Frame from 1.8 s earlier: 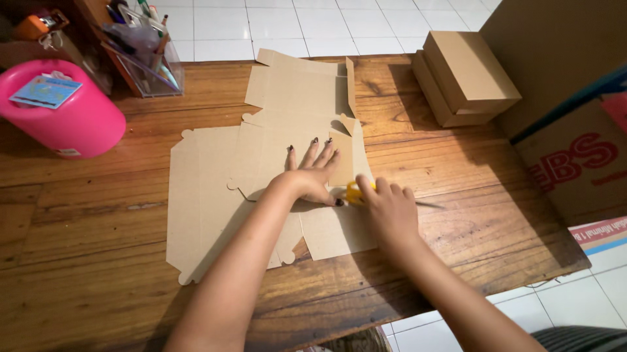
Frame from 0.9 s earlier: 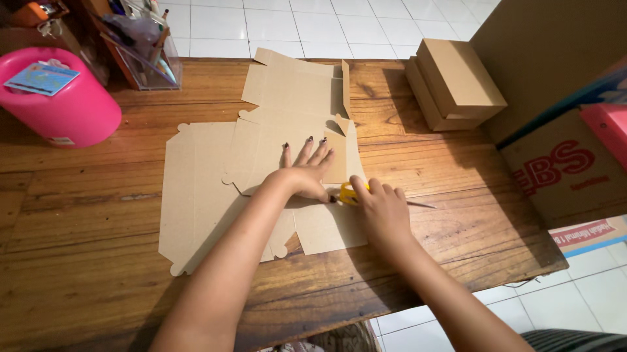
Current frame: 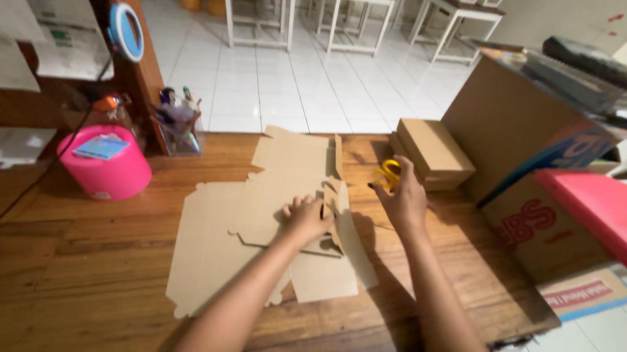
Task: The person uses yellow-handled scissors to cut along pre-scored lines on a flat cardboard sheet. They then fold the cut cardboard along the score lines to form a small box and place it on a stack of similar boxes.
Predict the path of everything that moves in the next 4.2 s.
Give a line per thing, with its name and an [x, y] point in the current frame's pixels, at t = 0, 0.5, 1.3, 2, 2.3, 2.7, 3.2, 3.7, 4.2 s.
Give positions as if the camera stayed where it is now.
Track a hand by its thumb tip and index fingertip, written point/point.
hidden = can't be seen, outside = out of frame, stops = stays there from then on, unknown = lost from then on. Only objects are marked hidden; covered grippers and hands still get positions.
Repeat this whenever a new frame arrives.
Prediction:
yellow-handled scissors: [390, 176] [465, 183] [345, 208] [327, 210] [350, 187] [329, 202] [330, 193] [330, 185] [329, 187]
brown cardboard box blank: [294, 191] [318, 221] [304, 279] [310, 279] stops
left hand: [330, 218]/[322, 208] [241, 195]/[257, 187] [324, 221]/[318, 191] [319, 222]/[305, 192] [322, 221]/[312, 196] [323, 222]/[309, 195] [325, 223]/[309, 195] [324, 224]/[309, 196] [318, 220]/[307, 195]
right hand: [374, 184]/[397, 161] [454, 177]/[476, 170] [346, 211]/[339, 196] [323, 212]/[320, 198] [351, 192]/[355, 184] [332, 206]/[326, 184] [333, 197]/[327, 177] [333, 190]/[326, 173] [329, 188]/[328, 172]

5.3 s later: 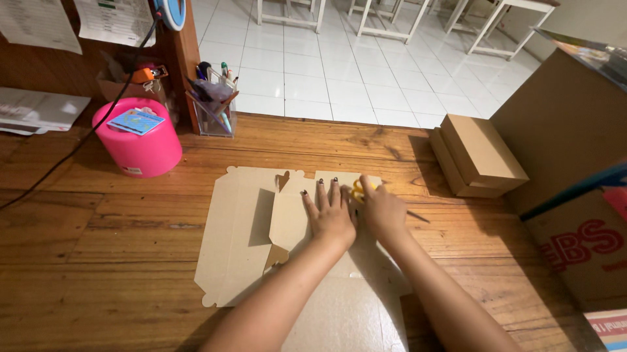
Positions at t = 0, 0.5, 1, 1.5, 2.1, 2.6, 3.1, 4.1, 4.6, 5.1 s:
yellow-handled scissors: [362, 195] [365, 195] [364, 189] [365, 185] [388, 190] [398, 201] [375, 218] [365, 195] [364, 194] [362, 170]
brown cardboard box blank: [341, 272] [337, 272] [337, 273] [339, 271] [334, 275] [331, 253] [329, 253] [333, 256] stops
left hand: [350, 213]/[342, 187] [352, 212]/[342, 186] [353, 213]/[341, 186] [352, 216]/[342, 187] [352, 217]/[352, 192] [356, 189]/[358, 165] [340, 232]/[343, 203] [343, 194]/[343, 172] stops
right hand: [368, 199]/[364, 179] [368, 199]/[364, 180] [367, 190]/[365, 172] [367, 189]/[366, 172] [381, 208]/[392, 176] [385, 212]/[388, 216] [370, 226]/[366, 214] [369, 198]/[366, 184] [370, 200]/[365, 182] [368, 178]/[366, 160]

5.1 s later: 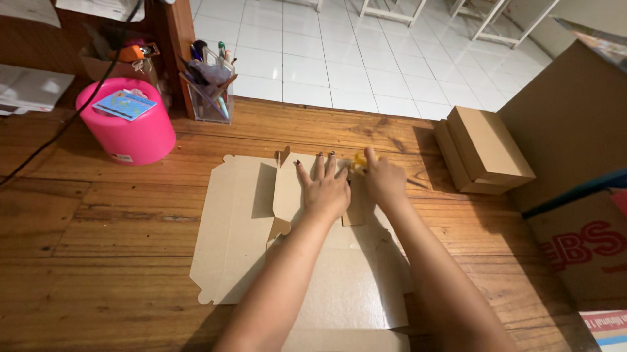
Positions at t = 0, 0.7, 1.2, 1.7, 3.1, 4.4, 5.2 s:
yellow-handled scissors: [364, 162] [369, 199] [365, 195] [369, 209] [371, 223] [366, 229] [377, 189]
brown cardboard box blank: [336, 248] [336, 250] [336, 249] [334, 249] [330, 251] [318, 199] [324, 200]
left hand: [344, 185]/[345, 164] [346, 186]/[347, 162] [344, 183]/[345, 162] [342, 183]/[345, 162] [347, 188]/[344, 159] [346, 198]/[356, 164] [351, 199]/[356, 177]
right hand: [370, 171]/[369, 152] [375, 205]/[367, 185] [373, 201]/[366, 181] [376, 216]/[367, 196] [372, 225]/[368, 202] [364, 235]/[361, 210] [373, 197]/[377, 178]

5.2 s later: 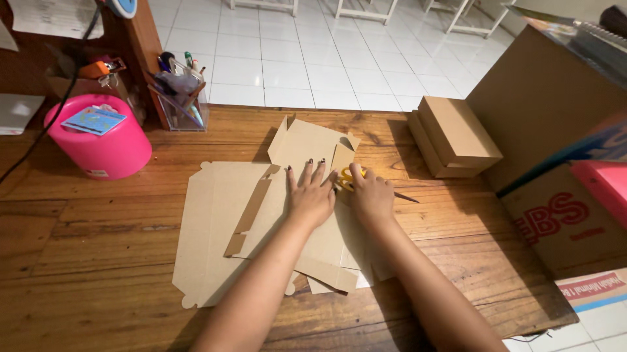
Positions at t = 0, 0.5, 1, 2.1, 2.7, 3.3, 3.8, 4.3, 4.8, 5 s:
yellow-handled scissors: [356, 180] [355, 189] [354, 194] [400, 181] [390, 188] [349, 218] [359, 201] [356, 190] [354, 186] [350, 165]
brown cardboard box blank: [306, 196] [304, 195] [304, 194] [302, 191] [305, 172] [299, 171] [298, 167] stops
left hand: [331, 192]/[334, 170] [331, 192]/[333, 168] [331, 192]/[333, 169] [324, 249]/[335, 206] [351, 232]/[342, 185] [333, 185]/[338, 157] [330, 185]/[330, 163] stops
right hand: [353, 188]/[354, 169] [358, 194]/[353, 176] [356, 197]/[354, 177] [382, 191]/[389, 186] [378, 196]/[375, 198] [345, 230]/[340, 202] [362, 206]/[355, 186] [360, 198]/[349, 178] [357, 191]/[347, 174] [353, 174]/[344, 154]

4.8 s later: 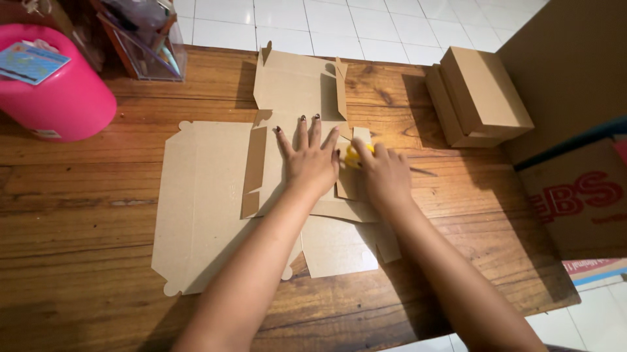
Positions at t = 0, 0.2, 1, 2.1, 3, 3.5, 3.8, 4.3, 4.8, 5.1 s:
yellow-handled scissors: [362, 156] [360, 132] [364, 181] [363, 173] [360, 135] [360, 135] [361, 153] [361, 172] [369, 191] [393, 221]
left hand: [334, 155]/[334, 126] [334, 153]/[335, 128] [333, 151]/[334, 124] [334, 150]/[334, 124] [334, 151]/[334, 125] [334, 152]/[334, 126] [335, 154]/[333, 126] [333, 151]/[333, 125] [337, 156]/[338, 131] [343, 211]/[349, 168]
right hand: [365, 162]/[355, 142] [362, 142]/[354, 119] [368, 189]/[356, 166] [371, 181]/[357, 158] [359, 141]/[355, 119] [364, 140]/[354, 117] [363, 160]/[354, 137] [368, 178]/[354, 157] [375, 196]/[363, 171] [374, 238]/[381, 213]

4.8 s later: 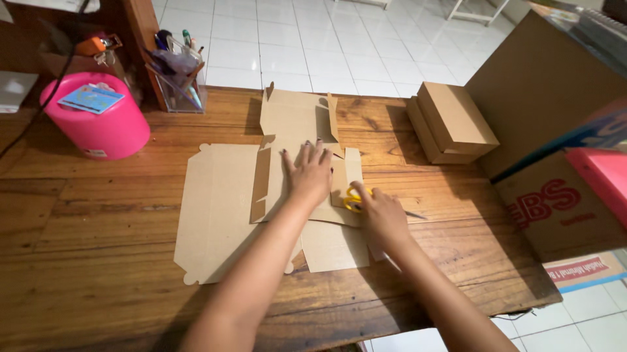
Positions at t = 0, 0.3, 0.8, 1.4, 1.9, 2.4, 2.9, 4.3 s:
yellow-handled scissors: [360, 200] [383, 227] [347, 243] [354, 193] [356, 191] [356, 214] [357, 217] hidden
left hand: [330, 173]/[330, 153] [339, 221]/[342, 185] [342, 208]/[338, 182] [334, 222]/[337, 182] [335, 211]/[337, 179] [337, 208]/[338, 181] [338, 212]/[338, 178] [350, 228]/[322, 208]
right hand: [365, 205]/[354, 184] [367, 242]/[372, 221] [354, 255]/[343, 223] [350, 202]/[354, 182] [359, 197]/[354, 178] [363, 217]/[355, 199] [365, 223]/[354, 201] [351, 169]/[354, 173]

